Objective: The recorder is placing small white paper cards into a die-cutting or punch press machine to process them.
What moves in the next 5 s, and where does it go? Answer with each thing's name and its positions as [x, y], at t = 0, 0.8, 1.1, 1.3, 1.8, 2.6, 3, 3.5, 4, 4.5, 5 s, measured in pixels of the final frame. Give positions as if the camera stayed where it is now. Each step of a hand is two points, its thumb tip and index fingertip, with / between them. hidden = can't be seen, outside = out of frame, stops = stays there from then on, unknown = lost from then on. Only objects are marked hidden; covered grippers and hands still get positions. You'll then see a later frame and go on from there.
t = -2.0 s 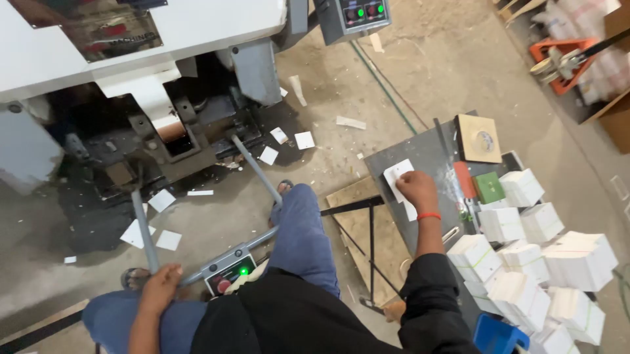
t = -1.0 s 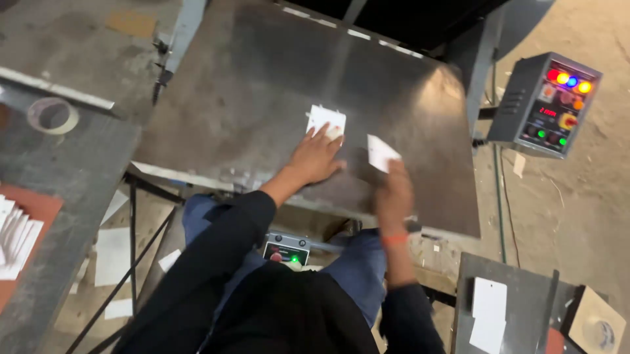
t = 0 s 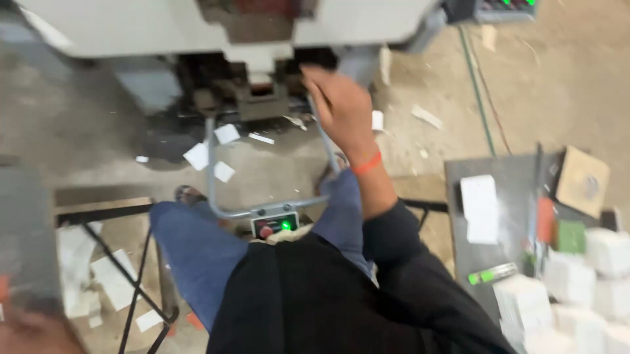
small white paper card: hidden hidden hidden outside [240, 177] hidden hidden hidden hidden hidden hidden
small white paper card: [478, 195] [473, 191] [473, 192] [491, 160] [255, 107] hidden hidden hidden [241, 70] [158, 224] outside
small white paper card: hidden hidden hidden [473, 209] [473, 209] [473, 209] [472, 193] [477, 202] [387, 129] [240, 110] hidden
left hand: [29, 307]/[22, 301] [243, 205]/[241, 214] [242, 200]/[235, 205] [272, 173]/[273, 166] [246, 214]/[245, 185] [140, 251]/[133, 241] [246, 217]/[245, 204] [236, 208]/[235, 210] [285, 133]/[286, 124] [166, 244]/[163, 227] outside
right hand: [311, 80]/[311, 73] [469, 195]/[473, 201] [475, 203]/[475, 198] [499, 181]/[494, 162] [272, 126]/[257, 112] [308, 160]/[312, 158] [449, 196]/[468, 201] [467, 208]/[470, 211] [407, 143]/[404, 123] [269, 120]/[251, 107] [265, 26]/[269, 38]

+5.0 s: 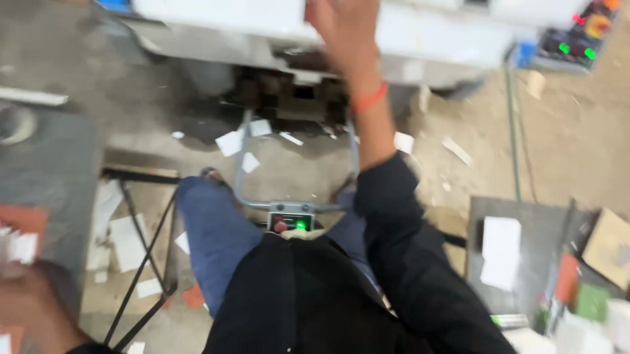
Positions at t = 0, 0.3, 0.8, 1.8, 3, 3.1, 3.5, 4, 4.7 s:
small white paper card: [501, 239] [501, 239] [503, 228] [316, 114] hidden hidden hidden [306, 3] [22, 259]
small white paper card: hidden hidden hidden [504, 247] [516, 220] [509, 226] [511, 230] [543, 168] [308, 84]
left hand: [25, 276]/[21, 278] [211, 208]/[208, 201] [267, 206]/[266, 202] [319, 181]/[310, 138] [265, 211]/[265, 203] [276, 208]/[277, 197] [269, 206]/[270, 200] [320, 199]/[310, 194] [71, 266]/[51, 258]
right hand: [318, 20]/[320, 31] [409, 183]/[412, 185] [496, 230]/[503, 236] [329, 132]/[320, 117] [496, 228]/[517, 230] [498, 234]/[513, 234] [500, 234]/[503, 240] [544, 196]/[545, 177] [312, 96]/[318, 84]

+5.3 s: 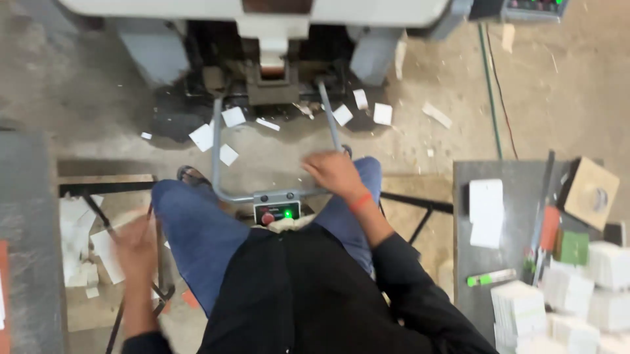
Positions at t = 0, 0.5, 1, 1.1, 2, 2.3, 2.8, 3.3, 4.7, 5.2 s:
small white paper card: hidden hidden hidden hidden outside [9, 317] hidden hidden hidden hidden
small white paper card: [485, 200] [478, 189] [481, 194] [503, 197] [261, 57] hidden hidden hidden outside hidden
small white paper card: hidden hidden hidden [485, 196] [485, 196] [485, 196] [485, 196] [485, 182] [257, 23] hidden
left hand: [142, 230]/[144, 225] [249, 197]/[247, 192] [250, 196]/[252, 196] [256, 192]/[259, 191] [13, 290]/[3, 278] [9, 347]/outside [240, 196]/[240, 182] [242, 191]/[243, 187] outside [205, 211]/[203, 207]
right hand: [307, 161]/[313, 160] [462, 197]/[478, 200] [477, 208]/[481, 204] [501, 207]/[499, 194] [267, 76]/[266, 63] outside [463, 170]/[464, 166] [481, 189]/[482, 193] [257, 40]/[272, 33] [364, 185]/[364, 182]

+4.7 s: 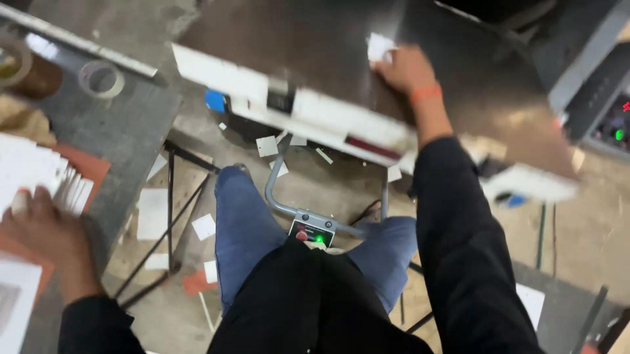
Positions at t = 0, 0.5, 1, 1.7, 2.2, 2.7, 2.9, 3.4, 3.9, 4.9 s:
small white paper card: [382, 49] hidden hidden [399, 49] [293, 173] [84, 191] hidden hidden hidden hidden
small white paper card: [530, 304] [530, 304] [528, 277] [569, 243] [365, 112] hidden hidden hidden hidden [187, 152]
small white paper card: hidden hidden hidden [536, 300] [536, 300] [536, 300] [536, 300] [539, 282] [541, 286] [388, 86]
left hand: [47, 215]/[49, 202] [260, 184]/[259, 180] [294, 189]/[294, 186] [362, 185]/[360, 179] [292, 201]/[304, 182] [71, 208]/[62, 200] [155, 188]/[152, 181] [310, 206]/[311, 196] [305, 199]/[302, 201] [191, 181]/[191, 167]
right hand: [374, 63]/[387, 61] [408, 221]/[408, 218] [514, 277]/[523, 286] [563, 271]/[565, 255] [367, 136]/[361, 119] unknown

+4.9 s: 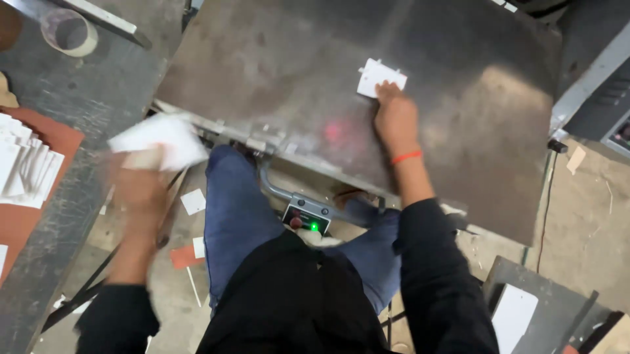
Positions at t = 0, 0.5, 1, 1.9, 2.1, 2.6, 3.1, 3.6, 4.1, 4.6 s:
small white paper card: [381, 80] hidden hidden [420, 15] [384, 86] [108, 152] hidden hidden hidden hidden
small white paper card: [516, 308] [516, 308] [533, 316] [610, 275] [470, 142] [377, 82] hidden hidden hidden [397, 86]
small white paper card: hidden hidden hidden [532, 307] [532, 307] [532, 307] [532, 307] [531, 279] [531, 298] [483, 144]
left hand: [166, 173]/[165, 158] [89, 176]/[83, 160] [274, 200]/[275, 193] [353, 186]/[347, 181] [393, 128]/[393, 107] [121, 174]/[115, 160] [105, 185]/[103, 189] [293, 175]/[293, 172] [302, 188]/[304, 185] [407, 125]/[406, 117]
right hand: [381, 100]/[378, 85] [369, 79]/[371, 77] [504, 308]/[519, 325] [572, 292]/[584, 278] [457, 168]/[468, 145] [375, 98]/[379, 86] [373, 154]/[375, 148] [503, 278]/[519, 285] [528, 313]/[531, 302] [482, 176]/[491, 153]

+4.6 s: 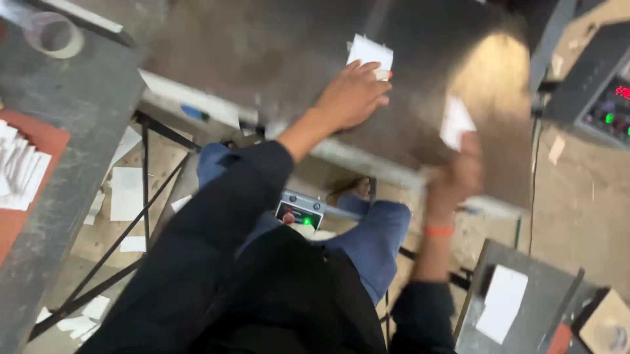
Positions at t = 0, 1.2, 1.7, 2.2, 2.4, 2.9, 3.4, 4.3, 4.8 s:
small white paper card: [457, 124] hidden hidden hidden [389, 25] [273, 142] outside hidden hidden
small white paper card: [506, 288] [506, 288] [511, 283] [533, 299] [545, 212] [363, 83] hidden hidden hidden
small white paper card: hidden hidden hidden [512, 283] [512, 283] [512, 283] [512, 283] [514, 295] [474, 224]
left hand: [385, 108]/[385, 101] [253, 176]/[252, 163] [289, 192]/[289, 187] [301, 197]/[297, 197] [364, 159]/[365, 156] [260, 171]/[274, 159] outside [279, 198]/[269, 195] [313, 177]/[307, 171]
right hand: [458, 157]/[464, 134] [372, 219]/[369, 213] [503, 282]/[508, 291] [527, 319]/[530, 312] [535, 252]/[538, 236] [365, 110]/[359, 93] unknown

